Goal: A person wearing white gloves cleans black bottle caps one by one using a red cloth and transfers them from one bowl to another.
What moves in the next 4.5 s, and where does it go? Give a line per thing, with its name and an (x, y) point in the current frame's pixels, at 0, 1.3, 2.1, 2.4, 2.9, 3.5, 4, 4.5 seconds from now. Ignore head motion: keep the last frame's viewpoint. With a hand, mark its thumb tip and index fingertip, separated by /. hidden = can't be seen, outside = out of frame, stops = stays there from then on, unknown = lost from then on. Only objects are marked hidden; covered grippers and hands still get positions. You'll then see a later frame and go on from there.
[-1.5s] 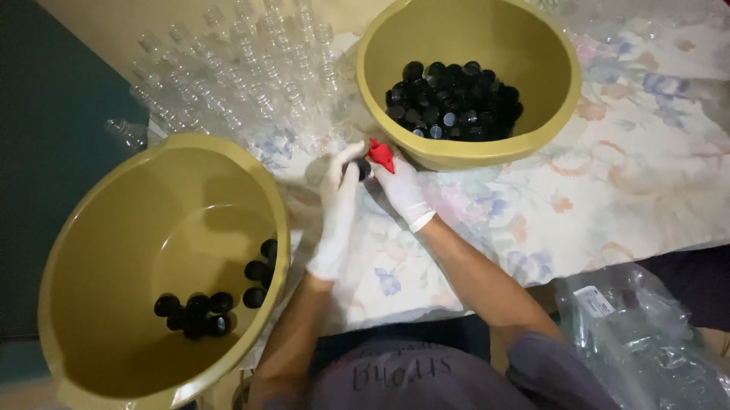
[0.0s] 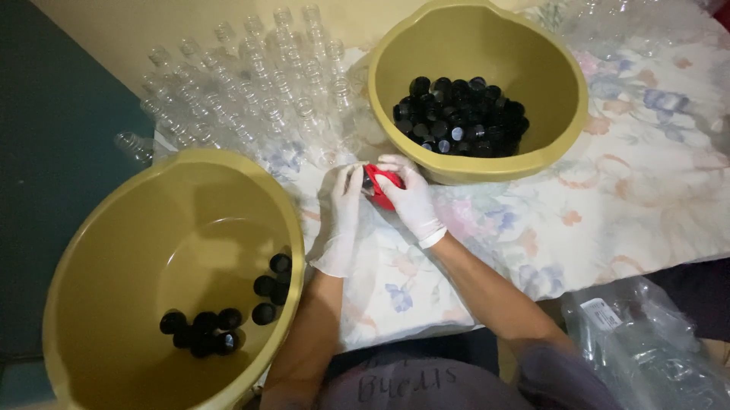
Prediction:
red cloth: (384, 186) (371, 199) (387, 201) (388, 176) (376, 196) (378, 187) stops
black bottle cap: (367, 181) (356, 191) (364, 190) (360, 185) (368, 196) (375, 193) (374, 192) hidden
left hand: (362, 167)/(361, 166) (354, 160)/(370, 164) (362, 163)/(374, 168) (346, 167)/(360, 163) (368, 166)/(374, 161) (379, 179)/(371, 161) stops
right hand: (380, 175)/(382, 165) (359, 204)/(354, 182) (376, 193)/(368, 183) (386, 171)/(384, 172) (370, 201)/(364, 174) (381, 181)/(373, 175) stops

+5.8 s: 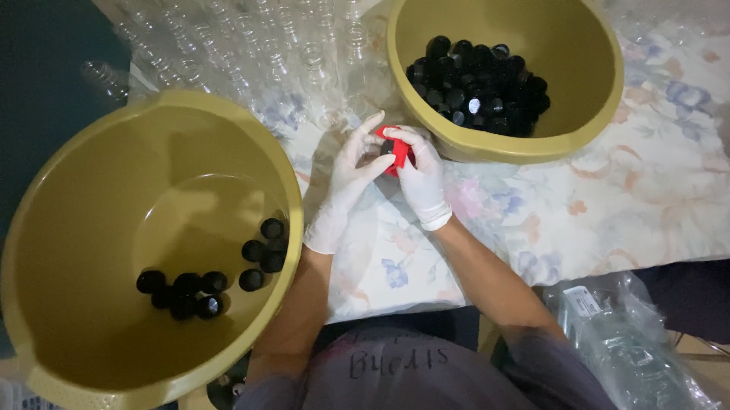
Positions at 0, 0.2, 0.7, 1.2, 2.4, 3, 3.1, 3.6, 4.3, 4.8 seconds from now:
red cloth: (398, 151) (395, 152) (397, 148) (378, 168) (397, 152) (406, 153) (397, 151) (399, 154) (395, 157) (391, 162)
black bottle cap: (388, 149) (386, 148) (372, 133) (377, 141) (387, 155) (399, 158) (397, 154) (387, 135) (379, 143) (373, 148)
left hand: (394, 158)/(378, 115) (390, 151)/(379, 115) (377, 140)/(361, 109) (380, 137)/(376, 123) (393, 162)/(385, 125) (394, 152)/(392, 127) (383, 144)/(386, 123) (387, 141)/(389, 121) (368, 131)/(373, 116) (367, 128)/(370, 115)
right hand: (392, 146)/(390, 133) (390, 147)/(388, 135) (401, 144)/(404, 127) (376, 157)/(379, 150) (389, 136)/(390, 132) (406, 127)/(406, 123) (389, 134)/(396, 121) (384, 138)/(393, 122) (387, 139)/(396, 125) (383, 147)/(387, 129)

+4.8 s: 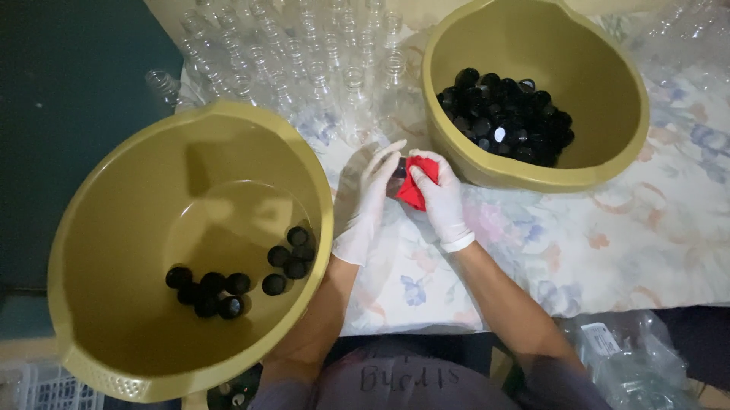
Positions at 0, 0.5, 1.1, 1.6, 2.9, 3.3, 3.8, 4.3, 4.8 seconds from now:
red cloth: (417, 182) (420, 185) (421, 186) (399, 187) (425, 181) (413, 177) (396, 192) (392, 199) (391, 197)
black bottle cap: (401, 167) (404, 166) (404, 169) hidden (406, 166) (441, 147) hidden hidden hidden
left hand: (398, 148)/(401, 137) (416, 163)/(416, 146) (422, 165)/(423, 155) (400, 154)/(404, 149) (404, 158)/(415, 151) (445, 157)/(440, 131) (479, 219)/(503, 206) outside/(382, 393) (315, 242)/(316, 230)
right hand: (411, 168)/(416, 151) (414, 174)/(424, 162) (417, 174)/(427, 162) (388, 198)/(397, 171) (429, 155)/(421, 160) (398, 177)/(400, 169) (396, 191)/(386, 191) (392, 201)/(396, 200) (387, 202)/(393, 186)

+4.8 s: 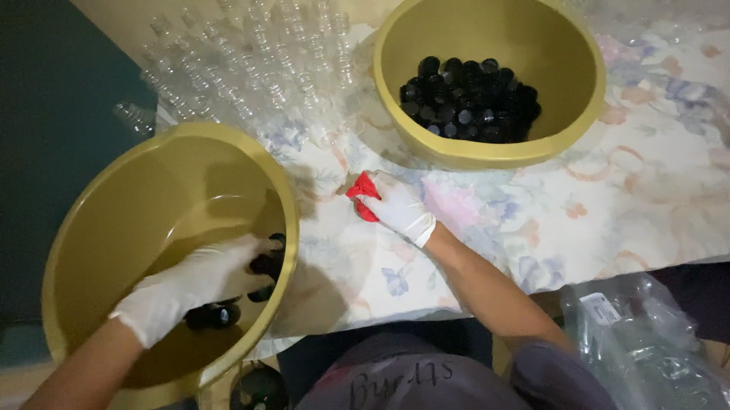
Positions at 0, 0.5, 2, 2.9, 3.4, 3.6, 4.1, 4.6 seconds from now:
red cloth: (364, 194) (364, 196) (398, 164) (387, 163) (378, 168) (381, 167) (393, 176) (385, 177)
black bottle cap: (277, 241) hidden (380, 162) hidden hidden hidden (378, 168) (379, 173)
left hand: (278, 246)/(284, 235) (271, 267)/(263, 260) (372, 163)/(373, 146) (379, 166)/(371, 151) (364, 157)/(366, 155) (371, 158)/(372, 157) (384, 167)/(384, 153) (372, 161)/(374, 160)
right hand: (360, 200)/(365, 183) (357, 202)/(361, 187) (376, 152)/(384, 158) (375, 155)/(377, 152) (373, 164)/(390, 142) (372, 170)/(389, 135) (386, 177)/(383, 175) (377, 171)/(373, 162)

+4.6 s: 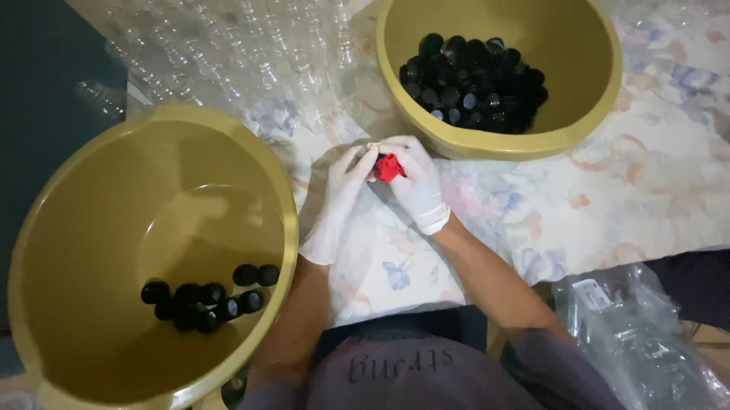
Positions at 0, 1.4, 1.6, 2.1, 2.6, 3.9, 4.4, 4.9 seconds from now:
red cloth: (389, 167) (403, 155) (403, 157) (397, 162) (402, 159) (394, 165) stops
left hand: (373, 149)/(374, 147) (382, 159)/(385, 141) (376, 165)/(387, 145) (376, 151)/(379, 140) (376, 154)/(376, 138) (377, 146)/(383, 147) (380, 147)/(385, 150) (383, 149)/(388, 148)
right hand: (381, 161)/(377, 151) (382, 149)/(394, 131) (378, 145)/(385, 134) (385, 164)/(394, 128) (379, 152)/(390, 135) (384, 151)/(384, 147) (376, 159)/(383, 149) (381, 153)/(386, 147)

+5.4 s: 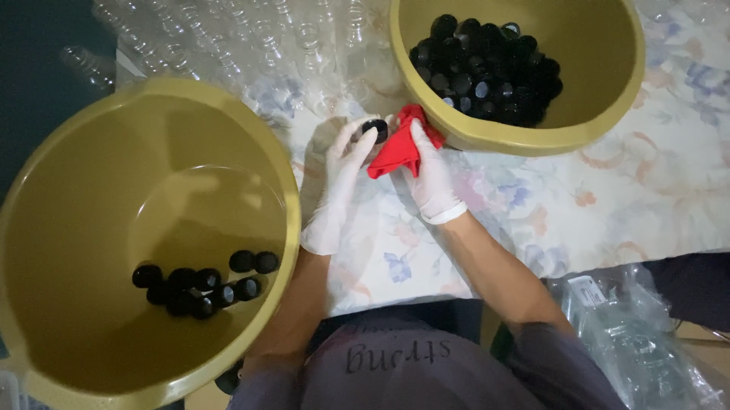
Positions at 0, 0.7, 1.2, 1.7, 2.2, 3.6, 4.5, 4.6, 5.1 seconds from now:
black bottle cap: (374, 131) (379, 145) (382, 154) (383, 159) (382, 157) hidden hidden hidden (386, 143)
left hand: (378, 128)/(375, 115) (388, 153)/(387, 119) (391, 148)/(378, 110) (389, 153)/(375, 116) (388, 146)/(374, 114) (385, 146)/(380, 123) (395, 152)/(387, 130) stops
right hand: (412, 113)/(409, 113) (381, 127)/(398, 118) (380, 128)/(386, 127) (379, 131)/(382, 144) (379, 131)/(378, 141) (371, 143)/(380, 148) (381, 122)/(383, 134) (377, 125)/(380, 132) (377, 149)/(384, 164)

